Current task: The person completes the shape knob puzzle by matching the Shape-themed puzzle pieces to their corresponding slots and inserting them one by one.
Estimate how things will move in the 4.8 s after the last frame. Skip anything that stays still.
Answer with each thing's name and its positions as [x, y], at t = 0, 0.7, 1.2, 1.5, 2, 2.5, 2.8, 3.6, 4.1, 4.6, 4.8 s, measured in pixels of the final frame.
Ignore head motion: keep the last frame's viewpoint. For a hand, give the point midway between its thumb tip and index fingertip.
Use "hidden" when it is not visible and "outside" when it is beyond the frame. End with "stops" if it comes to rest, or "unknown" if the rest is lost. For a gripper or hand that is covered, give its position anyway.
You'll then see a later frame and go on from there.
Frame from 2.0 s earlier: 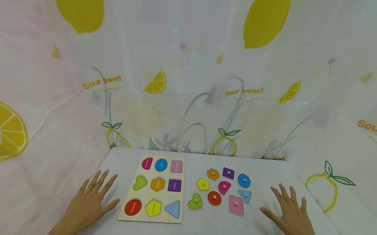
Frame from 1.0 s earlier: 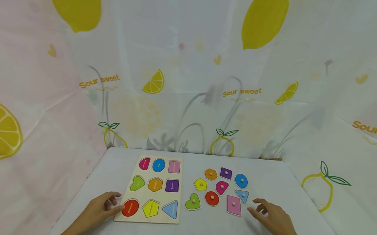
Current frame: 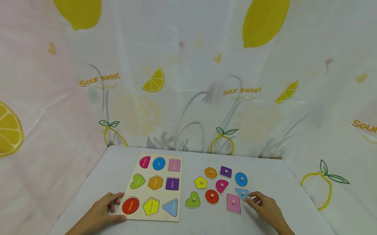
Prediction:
light blue triangle puzzle piece: [242, 193] [242, 194] [242, 193] [242, 193] [241, 191] [236, 190] [230, 192] [218, 194] [209, 196] [198, 198] [192, 199]
right hand: [244, 199] [242, 195] [240, 195] [241, 195] [241, 193] [235, 193] [229, 194] [216, 197] [207, 198] [196, 200] [190, 202]

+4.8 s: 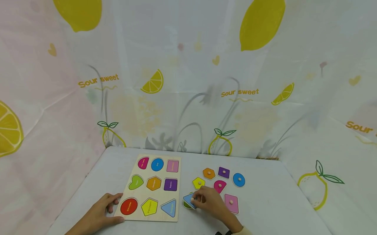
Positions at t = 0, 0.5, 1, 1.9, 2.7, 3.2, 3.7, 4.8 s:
light blue triangle puzzle piece: [190, 200] [178, 203] [170, 208] stops
right hand: [188, 202] [176, 206] [167, 210] [166, 211] [181, 193] [192, 187] [196, 186] [196, 184]

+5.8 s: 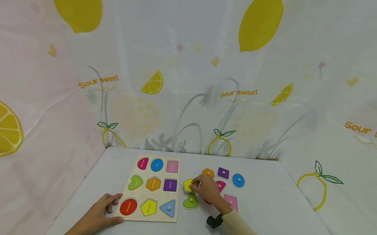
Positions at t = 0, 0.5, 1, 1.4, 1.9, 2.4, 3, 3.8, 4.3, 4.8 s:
yellow pentagon puzzle piece: [189, 185] [180, 188] [171, 192] [164, 196] [153, 203] [148, 207] stops
right hand: [187, 187] [179, 189] [170, 194] [162, 198] [152, 204] [146, 208] [145, 209] [166, 201] [187, 202] [192, 205]

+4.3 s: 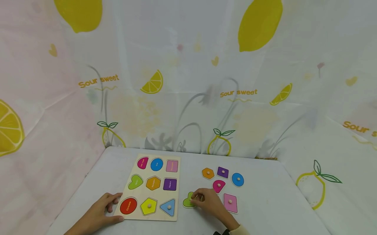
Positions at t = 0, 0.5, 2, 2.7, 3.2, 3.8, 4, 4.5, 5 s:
green heart puzzle piece: [190, 200] [191, 200] [188, 197] [176, 197] [166, 199] [157, 199] [156, 197] [155, 194] [180, 196]
right hand: [187, 201] [192, 204] [186, 198] [174, 196] [164, 199] [155, 198] [154, 196] [154, 193] [177, 196]

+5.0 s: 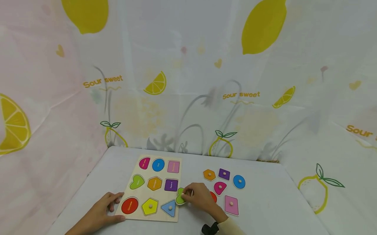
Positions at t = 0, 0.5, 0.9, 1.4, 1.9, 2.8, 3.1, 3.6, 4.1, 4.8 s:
green heart puzzle piece: [181, 196] [191, 200] stops
red circle puzzle piece: [213, 196] [212, 197] [211, 197] [210, 198] [209, 198] [196, 193] [188, 190] [168, 193] [149, 201] [134, 205]
right hand: [178, 197] [187, 201] [196, 199] [206, 199] [207, 200] [194, 194] [184, 191] [166, 195] [147, 202] [132, 205]

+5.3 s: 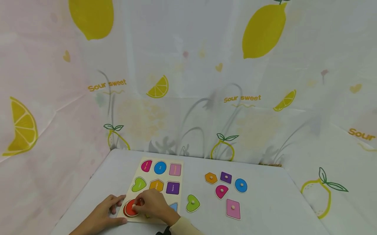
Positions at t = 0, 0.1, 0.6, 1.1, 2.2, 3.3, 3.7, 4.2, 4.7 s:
right hand: [130, 208] [129, 208] [127, 208] [130, 207] [199, 183] [224, 179] [224, 178] [224, 180] [218, 182]

